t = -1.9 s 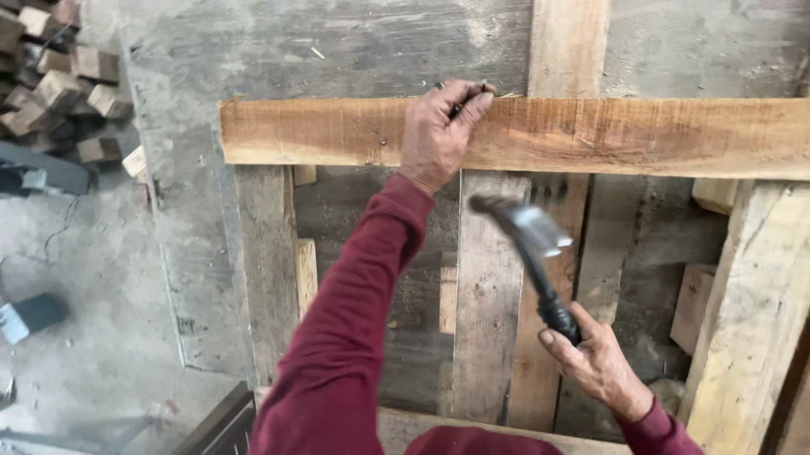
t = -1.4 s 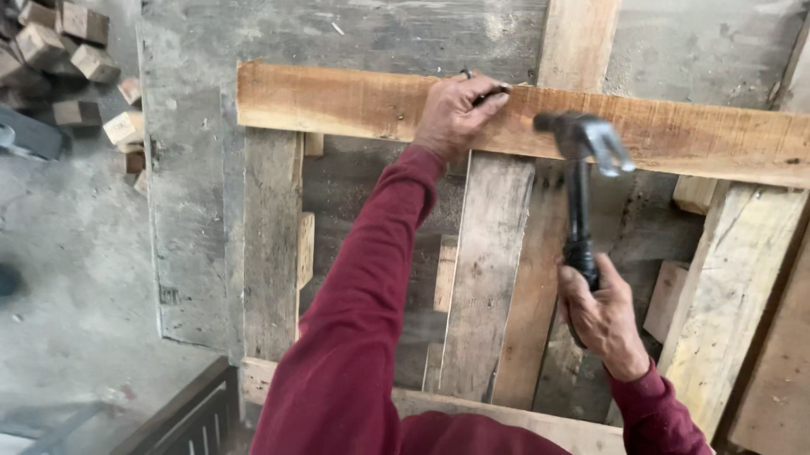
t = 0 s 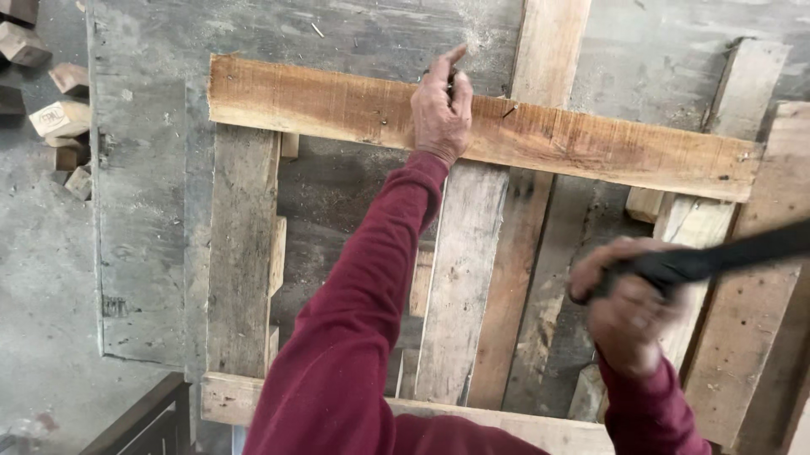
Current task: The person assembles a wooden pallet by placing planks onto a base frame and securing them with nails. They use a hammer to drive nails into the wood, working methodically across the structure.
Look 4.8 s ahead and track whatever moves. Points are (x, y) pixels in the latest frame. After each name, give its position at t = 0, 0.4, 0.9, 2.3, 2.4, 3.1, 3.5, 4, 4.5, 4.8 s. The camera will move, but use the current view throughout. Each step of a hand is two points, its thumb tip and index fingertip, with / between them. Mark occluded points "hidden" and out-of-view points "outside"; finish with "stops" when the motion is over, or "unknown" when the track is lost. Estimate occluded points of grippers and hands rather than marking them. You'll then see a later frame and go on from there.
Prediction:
black claw hammer: (709, 262) (636, 186) (434, 202) (553, 215) (564, 214) (796, 281) (783, 303) (634, 199) (519, 348) (525, 388)
single nail: (509, 112) (509, 112) (527, 83) (523, 112) (523, 112) (523, 112) hidden hidden hidden hidden
bunch of dark nails: (449, 88) (461, 78) hidden hidden hidden hidden hidden hidden (401, 353) (440, 390)
left hand: (461, 71)/(465, 46) (484, 63)/(484, 58) (523, 84)/(490, 80) (467, 40)/(458, 26) (465, 37)/(453, 12) (463, 27)/(455, 11) (460, 17)/(453, 5) (448, 1)/outside (391, 320)/(398, 315) (436, 373)/(445, 365)
right hand: (609, 280)/(598, 260) (586, 266)/(577, 265) (483, 229)/(492, 206) (542, 274)/(540, 277) (559, 278)/(552, 281) (598, 255)/(585, 266) (581, 238)/(571, 252) (599, 278)/(586, 285) (525, 393)/(523, 389) (529, 426)/(530, 422)

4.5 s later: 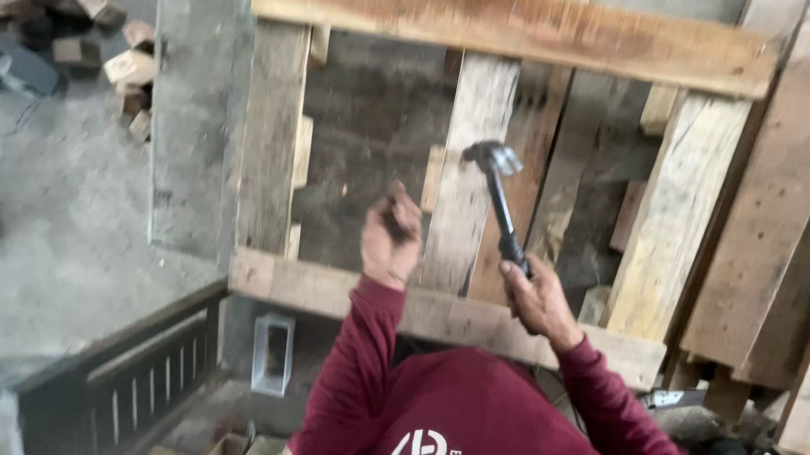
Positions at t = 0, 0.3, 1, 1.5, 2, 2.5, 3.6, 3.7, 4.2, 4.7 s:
black claw hammer: (500, 212) (505, 252) (682, 82) (574, 31) (546, 132) (466, 334) (491, 356) (509, 357) (526, 348) (526, 348)
whitish plank with orange stains: hidden hidden hidden hidden hidden hidden outside outside outside (573, 203)
bunch of dark nails: (395, 227) (430, 274) hidden hidden hidden hidden hidden hidden (702, 368) (761, 333)
left hand: (388, 197)/(394, 189) (427, 256)/(436, 252) (509, 134)/(511, 130) (510, 138)/(510, 136) (455, 135)/(473, 140) (429, 291)/(427, 273) (442, 302)/(426, 287) (454, 309)/(438, 293) (725, 382)/(714, 367) (784, 323)/(776, 308)
right hand: (508, 269)/(508, 274) (511, 306)/(514, 309) (654, 122)/(627, 98) (563, 90)/(561, 106) (541, 180)/(544, 194) (502, 373)/(517, 355) (534, 375)/(536, 344) (540, 376)/(543, 343) outside (685, 301)/(696, 273)

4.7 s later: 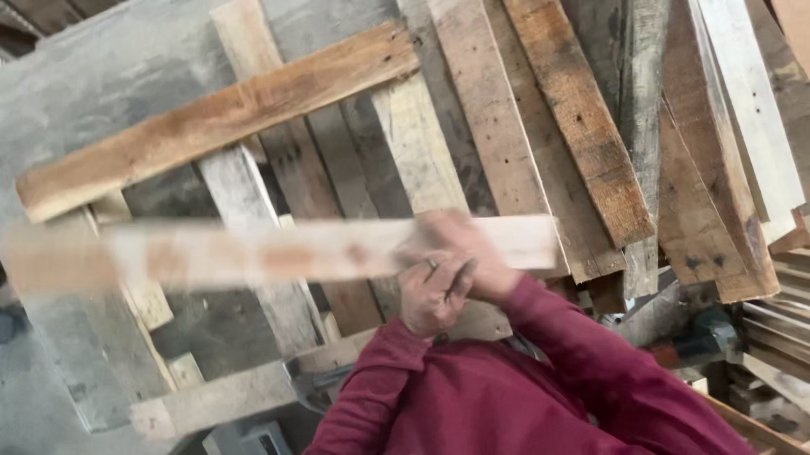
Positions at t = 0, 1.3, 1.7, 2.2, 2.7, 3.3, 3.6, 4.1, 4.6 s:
whitish plank with orange stains: (291, 250) (318, 258) stops
brown plank with dark nail holes: (694, 209) (690, 170) (734, 148) (740, 129) (394, 181) (278, 200) stops
light orange plank: (709, 133) (709, 133) (709, 133) (709, 133) (709, 133) (709, 133) (709, 133) (736, 122) (728, 132)
left hand: (466, 263)/(461, 252) (668, 188)/(673, 161) (663, 190)/(663, 169) (646, 179)/(653, 162) (402, 204)/(399, 190) (446, 236)/(449, 236) (592, 234)/(590, 238) (782, 185)/(776, 165) (789, 141)/(728, 137)
right hand: (432, 271)/(413, 250) (708, 179)/(734, 180) (797, 156)/outside (750, 252)/(766, 258) (501, 222)/(494, 205) (452, 258)/(451, 244) (590, 250)/(595, 239) (782, 211)/outside (799, 219)/outside

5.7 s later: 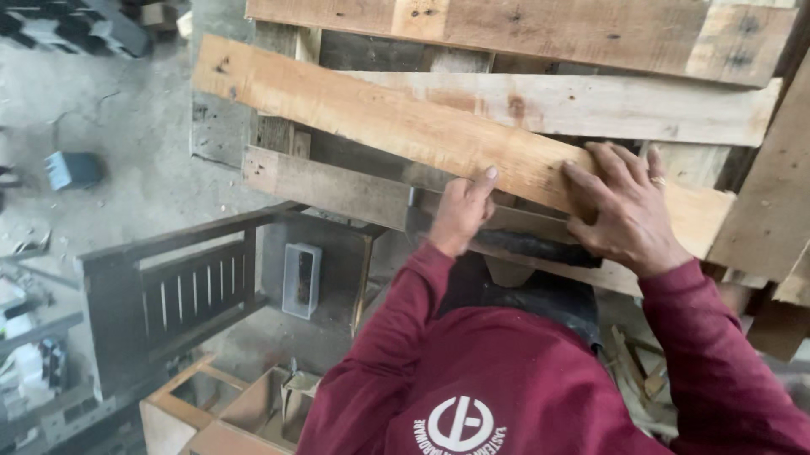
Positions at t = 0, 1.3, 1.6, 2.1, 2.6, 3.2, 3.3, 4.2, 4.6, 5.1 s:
black claw hammer: (502, 240) (502, 240) (502, 240) (502, 240) (502, 240) (502, 240) (502, 240) (502, 240) (502, 240) (465, 223)
whitish plank with orange stains: (538, 106) (482, 96) (466, 108) (462, 79) (456, 62) stops
light orange plank: (462, 142) (436, 170) (436, 170) (436, 170) (427, 162) (429, 149) (423, 151) (429, 150) (435, 155) (434, 145)
left hand: (498, 171)/(488, 213) (399, 118)/(377, 89) (384, 97)/(361, 81) (382, 63)/(368, 48) (372, 133)/(362, 118) (375, 126)/(366, 113) (376, 125)/(366, 111) (413, 136)/(408, 117) (463, 194)/(470, 119) (443, 220)/(448, 184)
right hand: (572, 226)/(574, 168) (527, 159)/(532, 134) (480, 144)/(481, 98) (477, 114)/(491, 69) (469, 152)/(477, 136) (473, 130)/(480, 137) (473, 132)/(481, 139) (473, 129)/(481, 135) (515, 126)/(526, 132) (475, 213)/(484, 197)

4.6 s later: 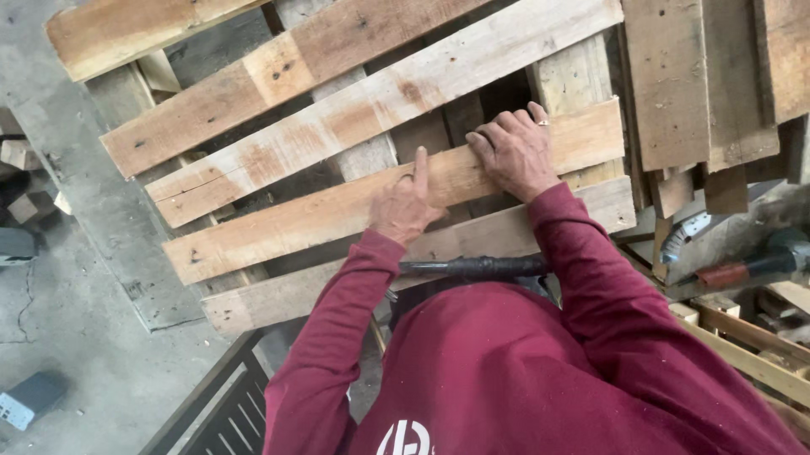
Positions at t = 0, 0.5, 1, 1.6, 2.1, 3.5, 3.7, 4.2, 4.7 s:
black claw hammer: (453, 268) (440, 260) (427, 251) (337, 281) (297, 277) hidden (288, 260) stops
brown plank with dark nail holes: (310, 57) (310, 57) (310, 57) (310, 57) (310, 57) (339, 29) (338, 30) (338, 37) (348, 39)
left hand: (444, 218)/(414, 149) (441, 252)/(426, 217) (403, 262)/(396, 249) (320, 292)/(312, 275) (276, 251)/(285, 238) outside outside (408, 57)/outside (410, 63)/outside
right hand: (463, 138)/(474, 138) (469, 233)/(470, 214) (465, 262)/(459, 242) (376, 292)/(367, 268) (308, 304)/(320, 273) outside outside outside outside

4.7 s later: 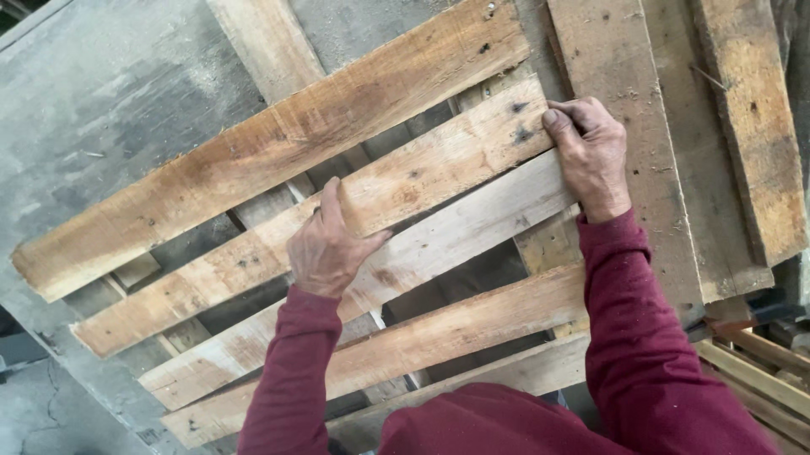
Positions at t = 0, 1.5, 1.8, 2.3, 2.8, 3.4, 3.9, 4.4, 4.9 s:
whitish plank with orange stains: (373, 278) (373, 278) (373, 278) (373, 278) (371, 303) (357, 278) stops
brown plank with dark nail holes: (323, 217) (341, 235) (350, 238) stops
light orange plank: (386, 354) (386, 354) (386, 354) (386, 354) (386, 354) (386, 354) (399, 345) (397, 356) (382, 394)
left hand: (390, 235)/(333, 176) (529, 187)/(481, 111) (530, 183)/(481, 114) (547, 214)/(499, 155) (513, 276)/(482, 219) (521, 315)/(495, 266) (509, 337)/(476, 277) (516, 341)/(475, 282) (348, 425)/(338, 422)
right hand: (548, 113)/(548, 103) (555, 126)/(557, 119) (559, 128)/(560, 119) (584, 150)/(580, 136) (577, 219)/(582, 205) (592, 237)/(593, 220) (610, 275)/(613, 261) (602, 275)/(601, 264) (419, 419)/(410, 418)

